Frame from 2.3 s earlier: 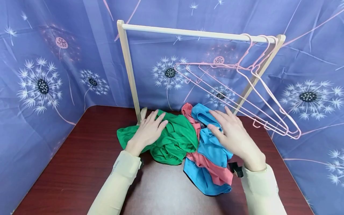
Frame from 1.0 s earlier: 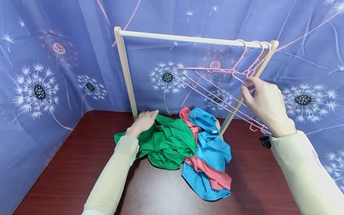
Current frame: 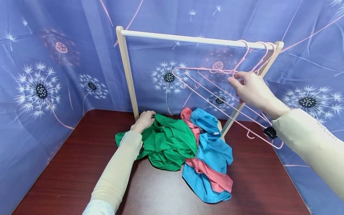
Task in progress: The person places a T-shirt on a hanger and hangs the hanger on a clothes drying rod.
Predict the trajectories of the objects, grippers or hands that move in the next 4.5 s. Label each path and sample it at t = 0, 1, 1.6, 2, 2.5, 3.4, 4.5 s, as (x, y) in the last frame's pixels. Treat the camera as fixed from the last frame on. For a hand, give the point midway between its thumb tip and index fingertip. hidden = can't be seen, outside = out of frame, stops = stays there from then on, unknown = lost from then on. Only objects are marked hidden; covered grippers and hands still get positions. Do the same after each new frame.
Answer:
green T-shirt: (164, 142) (165, 141) (167, 141) (170, 140) (172, 139) (172, 140) (177, 141)
pink plastic hanger: (231, 90) (236, 85) (242, 94) (242, 109) (240, 114) (227, 112) (224, 114)
left hand: (157, 116) (156, 112) (157, 107) (158, 101) (161, 91) (163, 98) (184, 99)
right hand: (230, 82) (237, 73) (249, 84) (249, 97) (247, 104) (231, 100) (229, 111)

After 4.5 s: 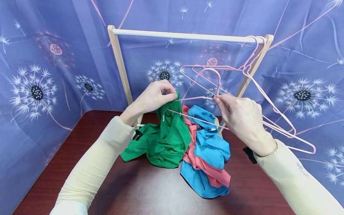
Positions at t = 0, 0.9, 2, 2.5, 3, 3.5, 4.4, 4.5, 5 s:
green T-shirt: (166, 135) (166, 133) (159, 126) (159, 126) (160, 122) (161, 121) (163, 125) (163, 126) (161, 128)
pink plastic hanger: (216, 109) (218, 109) (235, 102) (238, 104) (234, 107) (242, 101) (223, 111) (223, 109) (223, 103)
left hand: (177, 96) (177, 92) (185, 81) (168, 79) (165, 68) (163, 70) (173, 82) (174, 84) (170, 88)
right hand: (221, 106) (226, 108) (242, 88) (247, 92) (239, 95) (250, 90) (227, 103) (227, 100) (230, 96)

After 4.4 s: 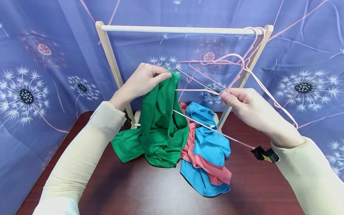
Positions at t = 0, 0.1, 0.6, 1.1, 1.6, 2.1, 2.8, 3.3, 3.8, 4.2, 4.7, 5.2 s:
pink plastic hanger: (221, 109) (221, 107) (221, 100) (215, 99) (204, 101) (198, 101) (196, 99) (188, 94) (181, 100) (170, 101) (159, 104) (154, 106)
left hand: (168, 80) (169, 82) (165, 86) (170, 90) (181, 91) (187, 90) (187, 90) (179, 85) (171, 95) (164, 95) (153, 98) (148, 102)
right hand: (225, 100) (225, 97) (228, 93) (220, 87) (209, 90) (202, 92) (201, 85) (199, 114) (184, 140) (181, 144) (191, 145) (204, 139)

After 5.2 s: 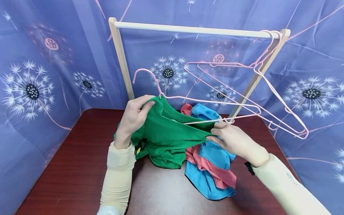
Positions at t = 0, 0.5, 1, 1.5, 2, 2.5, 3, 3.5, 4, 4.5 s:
green T-shirt: (169, 131) (174, 131) (175, 129) (179, 128) (181, 127) (183, 130) (181, 130) (180, 134) (181, 136) (183, 138)
pink plastic hanger: (164, 107) (161, 105) (155, 104) (153, 104) (150, 104) (155, 108) (160, 105) (175, 106) (189, 108) (197, 110)
left hand: (158, 102) (155, 101) (149, 99) (147, 99) (144, 99) (150, 103) (155, 98) (169, 96) (182, 98) (192, 101)
right hand: (212, 142) (227, 131) (235, 125) (244, 120) (241, 111) (235, 107) (231, 107) (223, 114) (215, 111) (216, 110)

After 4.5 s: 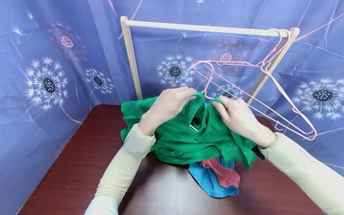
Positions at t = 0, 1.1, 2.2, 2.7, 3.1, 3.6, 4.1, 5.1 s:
green T-shirt: (188, 134) (192, 130) (196, 133) (196, 131) (196, 131) (196, 130) (197, 131) (199, 131)
pink plastic hanger: (203, 107) (217, 103) (212, 101) (207, 96) (209, 98) (209, 96) (209, 96) (212, 97)
left hand: (197, 98) (165, 94) (177, 92) (166, 91) (162, 95) (159, 92) (160, 95) (152, 85)
right hand: (222, 107) (234, 105) (236, 110) (245, 115) (250, 121) (252, 120) (256, 120) (257, 121)

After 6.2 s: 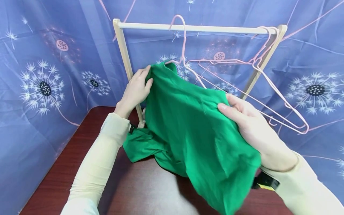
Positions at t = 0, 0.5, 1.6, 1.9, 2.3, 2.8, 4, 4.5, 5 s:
green T-shirt: (188, 130) (174, 120) (155, 129) (154, 132) (159, 118) stops
pink plastic hanger: (182, 75) (167, 61) (140, 69) (139, 70) (144, 70) stops
left hand: (155, 73) (156, 82) (143, 99) (143, 103) (143, 109) (201, 149) (223, 156) (209, 124) (206, 109)
right hand: (219, 100) (187, 79) (150, 90) (146, 92) (168, 95) (246, 89) (268, 79) (273, 76) (266, 72)

